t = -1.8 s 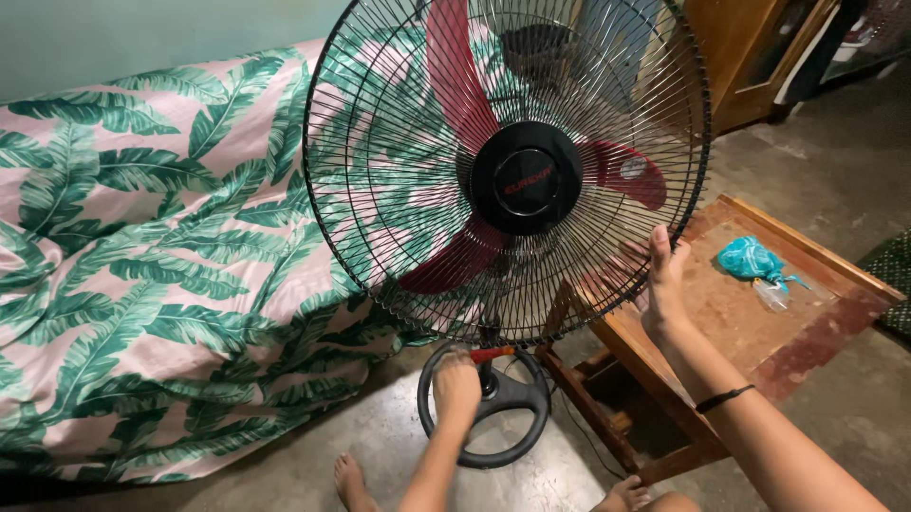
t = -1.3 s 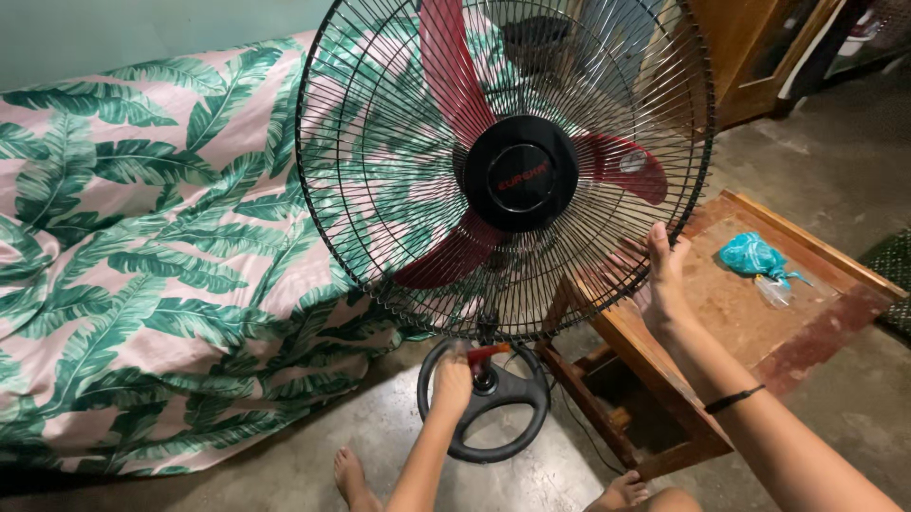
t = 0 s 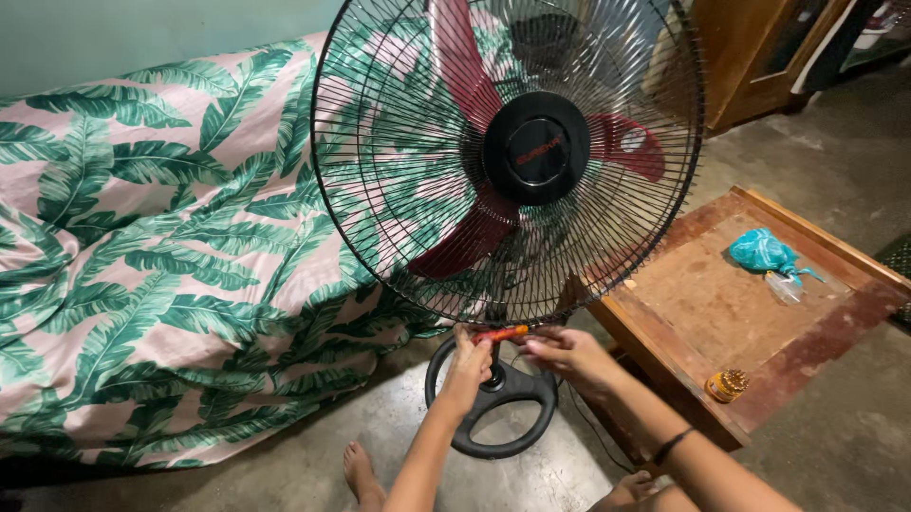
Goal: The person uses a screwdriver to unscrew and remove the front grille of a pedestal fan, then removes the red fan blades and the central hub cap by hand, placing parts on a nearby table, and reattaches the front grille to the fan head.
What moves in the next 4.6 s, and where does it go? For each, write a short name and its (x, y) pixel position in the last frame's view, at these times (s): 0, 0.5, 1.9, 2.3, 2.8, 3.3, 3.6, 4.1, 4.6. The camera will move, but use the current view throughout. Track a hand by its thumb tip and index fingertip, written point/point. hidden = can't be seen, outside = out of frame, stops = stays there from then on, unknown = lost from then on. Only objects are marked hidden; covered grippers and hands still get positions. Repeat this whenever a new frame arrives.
left hand: (484, 340)/(473, 327) (491, 341)/(477, 326) (496, 345)/(478, 328) (494, 334)/(487, 333) (503, 337)/(489, 326) (501, 339)/(493, 327) (504, 339)/(490, 326) (507, 339)/(497, 331) (502, 332)/(497, 331)
right hand: (535, 345)/(526, 336) (510, 333)/(511, 335) (517, 331)/(517, 330) (522, 330)/(518, 329) stops

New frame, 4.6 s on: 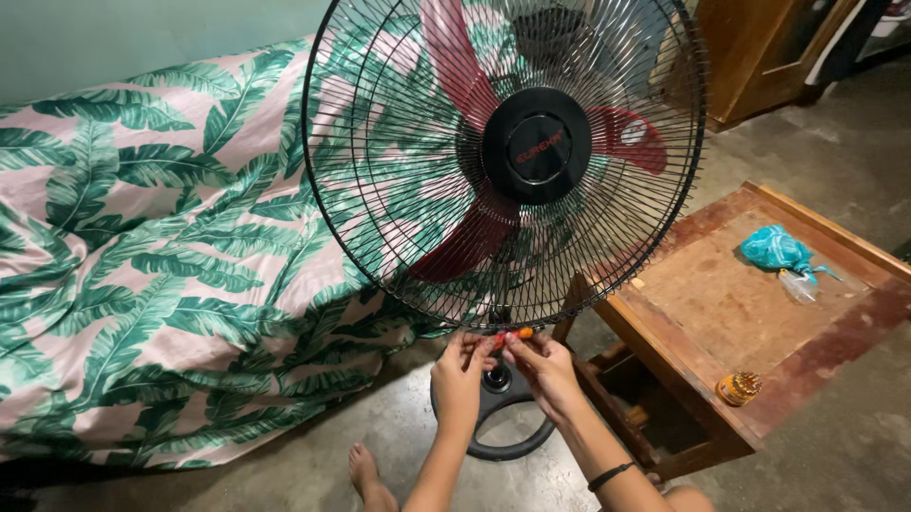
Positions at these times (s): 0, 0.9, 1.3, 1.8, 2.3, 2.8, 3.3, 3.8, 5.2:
red and orange screwdriver: (508, 336) (507, 340) (510, 337) (529, 355) (741, 232) (775, 199) (789, 191) (671, 341) (504, 329)
black pedestal fan with red blades: (537, 146) (537, 146) (537, 146) (537, 146) (529, 154) (544, 177) (550, 162) (535, 141) (523, 129)
left hand: (488, 341)/(483, 339) (499, 350)/(486, 339) (501, 344)/(488, 339) (473, 350)/(442, 330) (381, 298)/(381, 291) (362, 293)/(355, 296) (360, 293)/(353, 294) (363, 293)/(368, 287) (491, 341)/(485, 325)
right hand: (515, 339)/(512, 335) (523, 337)/(521, 334) (524, 340)/(520, 335) (546, 343)/(544, 349) (726, 215)/(720, 222) (759, 181)/(764, 186) (769, 181)/(770, 190) (677, 316)/(664, 318) (604, 312)/(594, 303)

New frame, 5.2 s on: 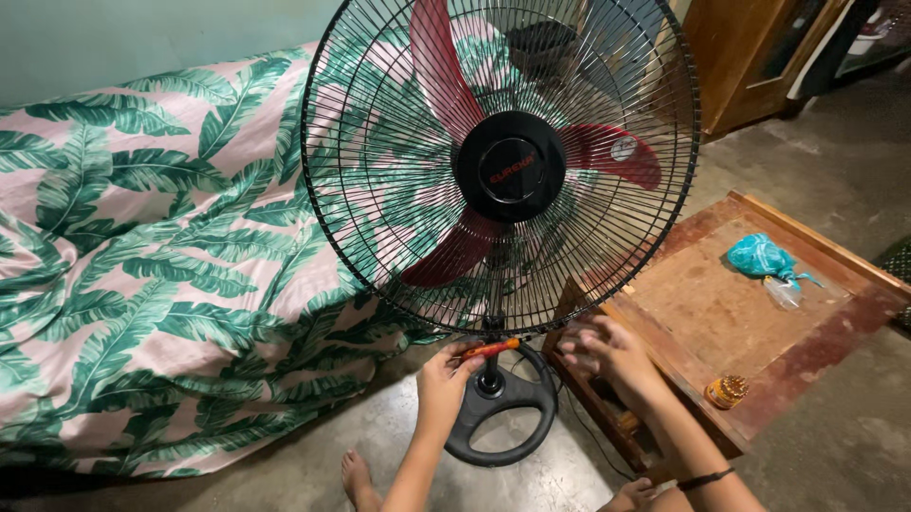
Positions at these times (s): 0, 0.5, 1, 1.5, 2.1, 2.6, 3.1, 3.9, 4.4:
right hand: (585, 333)/(577, 324) (561, 348)/(549, 340) (557, 357)/(546, 345) (562, 360)/(551, 348) (559, 364)/(549, 352) (523, 352)/(515, 346) (521, 344)/(511, 344) (522, 344)/(515, 340) (504, 349)/(501, 344)

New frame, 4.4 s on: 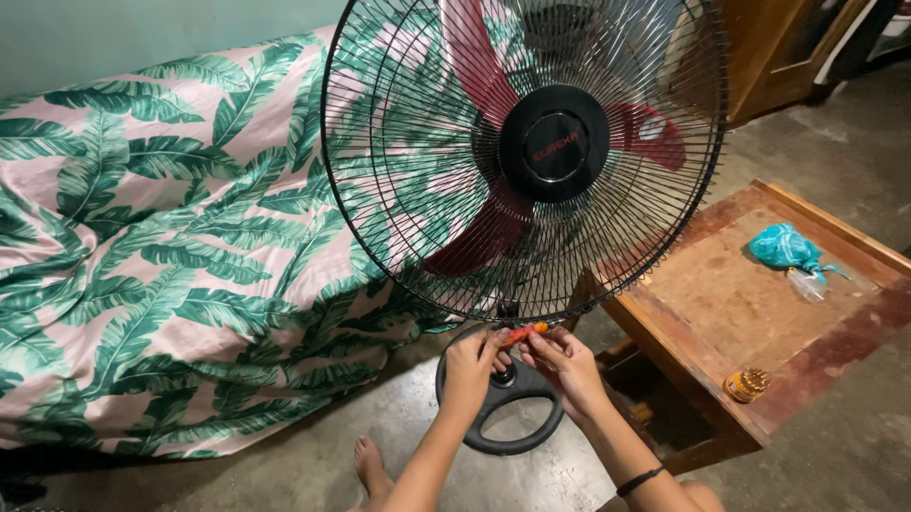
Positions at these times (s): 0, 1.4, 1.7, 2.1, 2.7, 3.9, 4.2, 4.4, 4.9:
left hand: (506, 333)/(504, 344) (505, 340)/(496, 333) (503, 333)/(495, 325) (500, 332)/(494, 327) (505, 338)/(497, 338) (514, 347)/(506, 337) (512, 343)/(507, 339) (508, 343)/(502, 332) (485, 330)/(438, 304)

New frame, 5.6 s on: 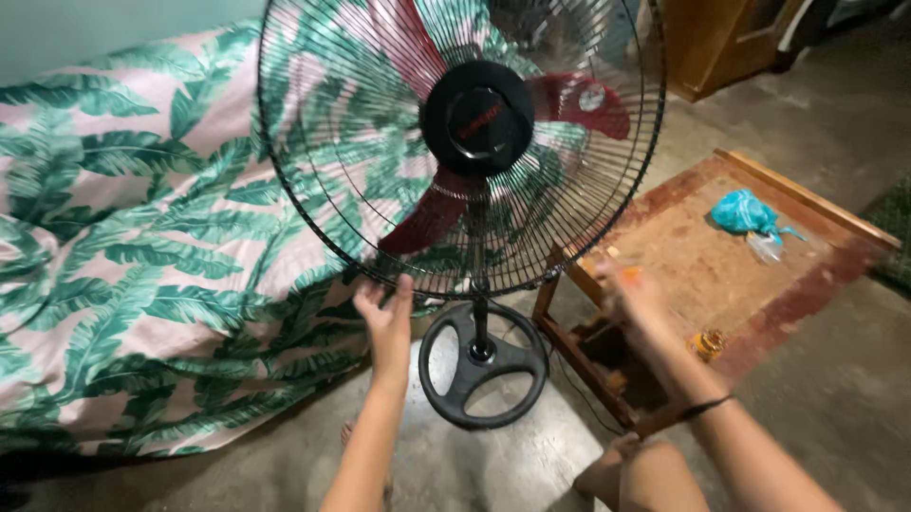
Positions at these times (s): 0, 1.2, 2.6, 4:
red and orange screwdriver: (623, 282) (726, 157) hidden (526, 314)
black pedestal fan with red blades: (478, 118) (494, 136) (492, 122) (492, 122)
left hand: (398, 280)/(376, 273) (328, 235)/(284, 240) unknown
right hand: (609, 268)/(605, 279) (700, 123)/(702, 132) (832, 232)/(787, 232) (532, 291)/(505, 305)

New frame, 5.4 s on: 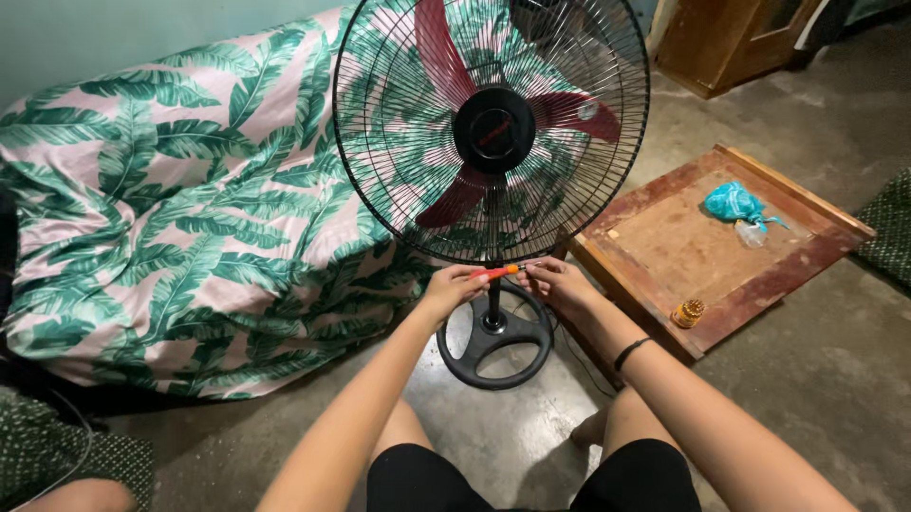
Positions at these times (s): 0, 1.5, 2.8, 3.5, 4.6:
left hand: (491, 270)/(492, 261) (477, 259)/(482, 264) (481, 260)/(489, 264) (478, 261)/(486, 280) (477, 258)/(479, 265)
right hand: (524, 261)/(516, 259) (547, 246)/(544, 244) (534, 241)/(531, 247) (511, 262)/(510, 258) (494, 259)/(495, 259)

